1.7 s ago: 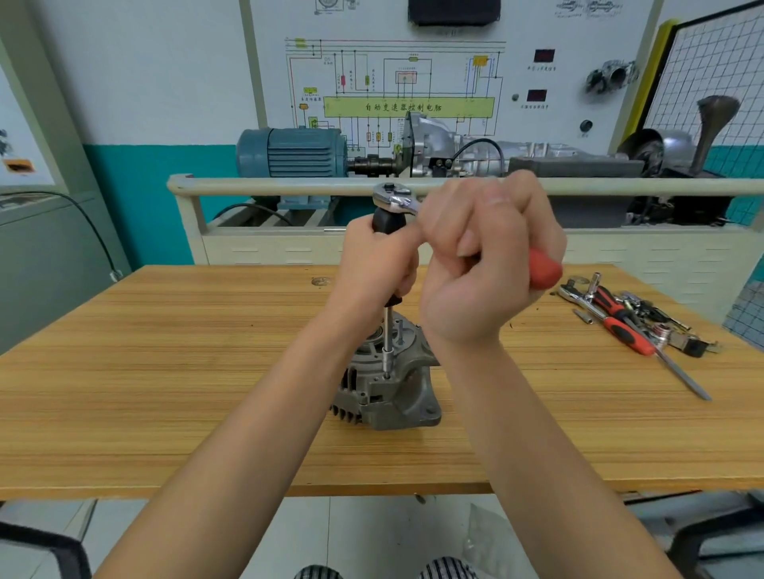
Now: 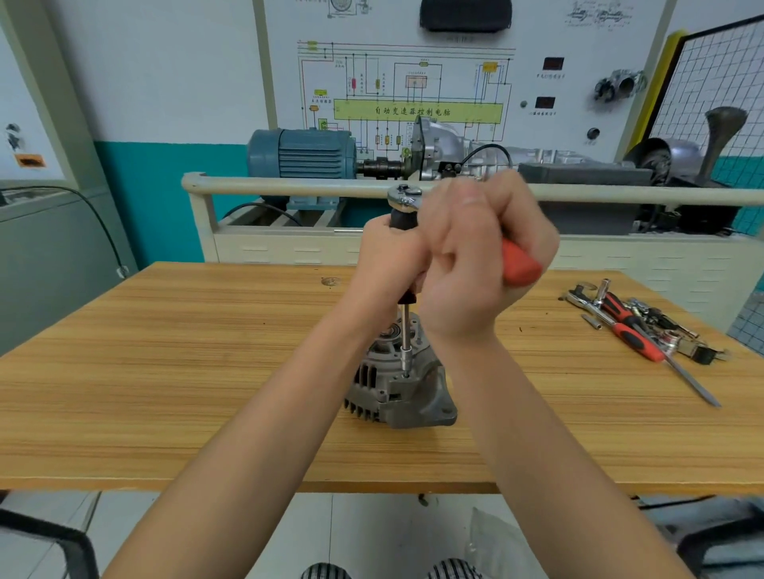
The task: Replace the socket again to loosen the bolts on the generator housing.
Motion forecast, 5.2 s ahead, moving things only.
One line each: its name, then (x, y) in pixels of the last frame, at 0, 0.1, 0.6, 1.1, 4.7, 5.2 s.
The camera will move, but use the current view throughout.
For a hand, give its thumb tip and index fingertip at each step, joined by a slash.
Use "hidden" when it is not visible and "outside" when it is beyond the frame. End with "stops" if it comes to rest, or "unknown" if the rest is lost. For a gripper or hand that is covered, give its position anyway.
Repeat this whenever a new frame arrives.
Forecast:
ratchet wrench with red and black handle: (451, 223) (473, 215) (493, 206) (486, 204) (487, 217) (505, 209)
left hand: (430, 235)/(429, 239) (445, 243)/(425, 249) (438, 231)/(413, 240) (454, 241)/(430, 254) (455, 244)/(441, 249) (450, 232)/(425, 241)
right hand: (443, 190)/(444, 241) (469, 174)/(502, 231) (515, 157)/(532, 214) (528, 153)/(545, 211) (480, 176)/(497, 237) (536, 167)/(543, 217)

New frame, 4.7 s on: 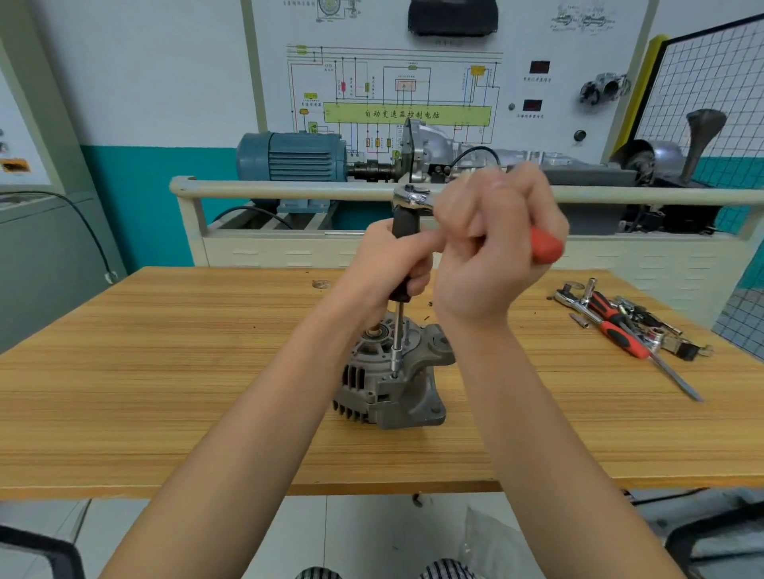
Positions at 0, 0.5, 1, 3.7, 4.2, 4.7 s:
ratchet wrench with red and black handle: (466, 218) (484, 210) (488, 212) hidden (484, 205) (478, 217)
left hand: (440, 245)/(426, 250) (435, 234)/(410, 242) (447, 246)/(419, 248) (434, 239)/(427, 249) (443, 233)/(409, 247) (439, 235)/(424, 245)
right hand: (458, 178)/(475, 237) (514, 169)/(520, 217) (485, 174)/(511, 223) unknown

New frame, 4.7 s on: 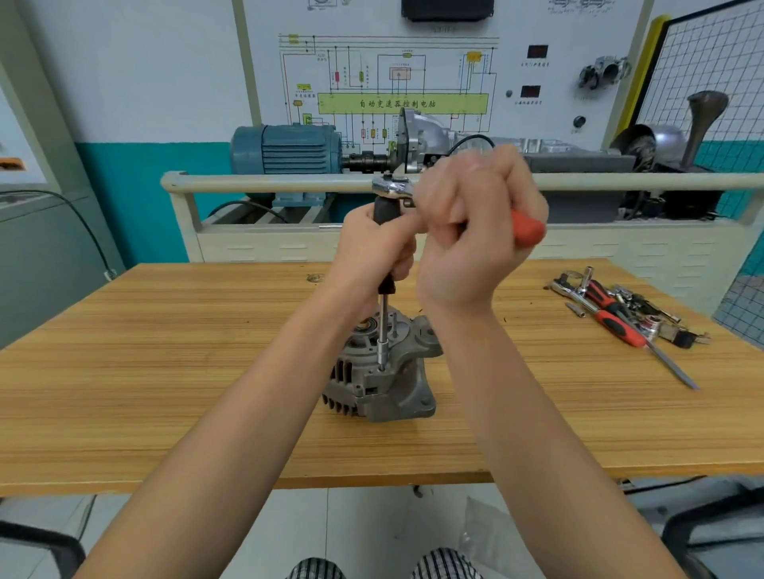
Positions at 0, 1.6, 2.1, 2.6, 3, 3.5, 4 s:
ratchet wrench with red and black handle: (449, 204) hidden (449, 188) (441, 204) (451, 190) (432, 207) (451, 192)

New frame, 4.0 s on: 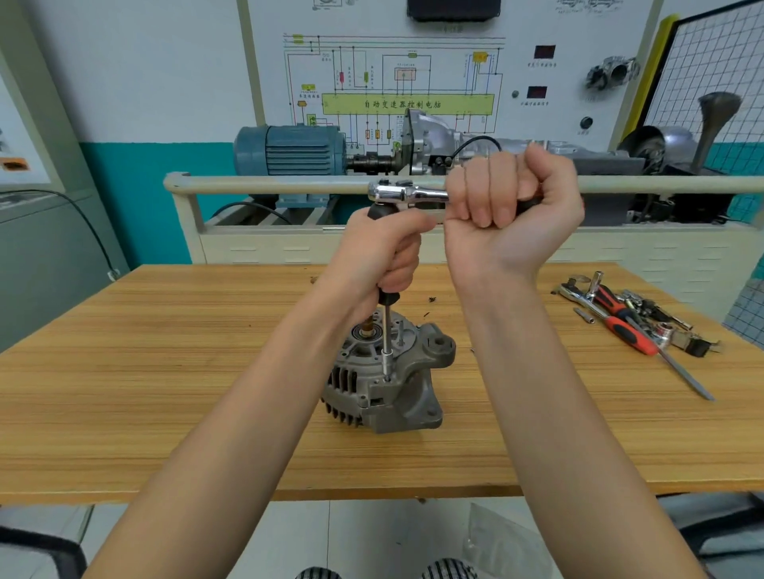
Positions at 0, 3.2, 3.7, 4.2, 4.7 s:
ratchet wrench with red and black handle: (463, 198) (443, 213) (461, 203) (450, 189) (461, 201)
left hand: (431, 226)/(394, 245) (424, 237)/(406, 243) (418, 231)/(395, 235) (437, 226)/(407, 243) (412, 232)/(386, 237)
right hand: (508, 151)/(524, 205) (430, 167)/(466, 201) (467, 146)/(493, 201) (496, 148)/(514, 187) (491, 141)/(508, 195)

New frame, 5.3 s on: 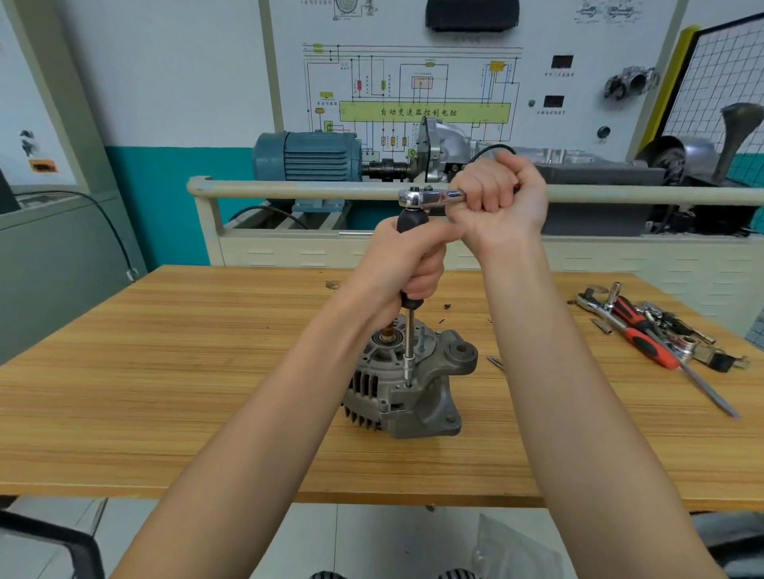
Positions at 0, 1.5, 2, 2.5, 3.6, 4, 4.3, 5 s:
ratchet wrench with red and black handle: (463, 196) (498, 211) (473, 198) (505, 212) (476, 198) (487, 202) (511, 209) (515, 214)
left hand: (456, 235)/(418, 250) (440, 244)/(418, 246) (460, 241)/(420, 257) (449, 244)/(420, 249) (464, 251)/(442, 257) (446, 247)/(419, 255) (454, 253)/(427, 256) (455, 248)/(430, 255)
right hand: (489, 166)/(512, 198) (521, 154)/(543, 206) (506, 160)/(528, 194) (536, 158)/(557, 214) (516, 154)/(539, 190) (534, 158)/(553, 200) (542, 149)/(558, 209) (539, 156)/(564, 210)

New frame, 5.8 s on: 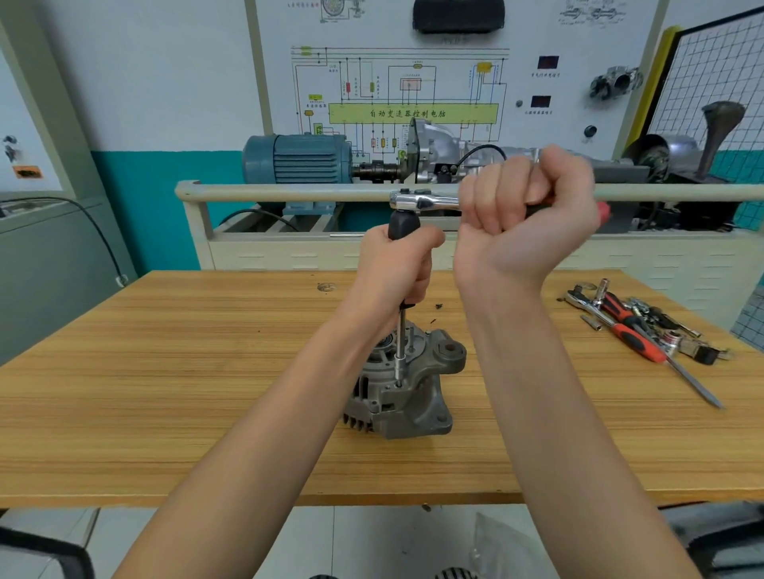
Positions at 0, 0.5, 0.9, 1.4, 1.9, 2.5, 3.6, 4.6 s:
ratchet wrench with red and black handle: (492, 205) (486, 201) (469, 200) (469, 200) (478, 215) (461, 198) (481, 205) (483, 215)
left hand: (437, 244)/(409, 252) (452, 247)/(423, 256) (434, 237)/(400, 251) (449, 245)/(417, 259) (429, 242)/(404, 246) (446, 238)/(412, 258) (430, 235)/(403, 246) (430, 236)/(411, 246)
right hand: (515, 152)/(535, 202) (524, 157)/(546, 198) (507, 157)/(529, 198) (514, 154)/(533, 195) (500, 161)/(526, 203) (500, 166)/(519, 197) (504, 152)/(528, 195) (496, 161)/(531, 193)

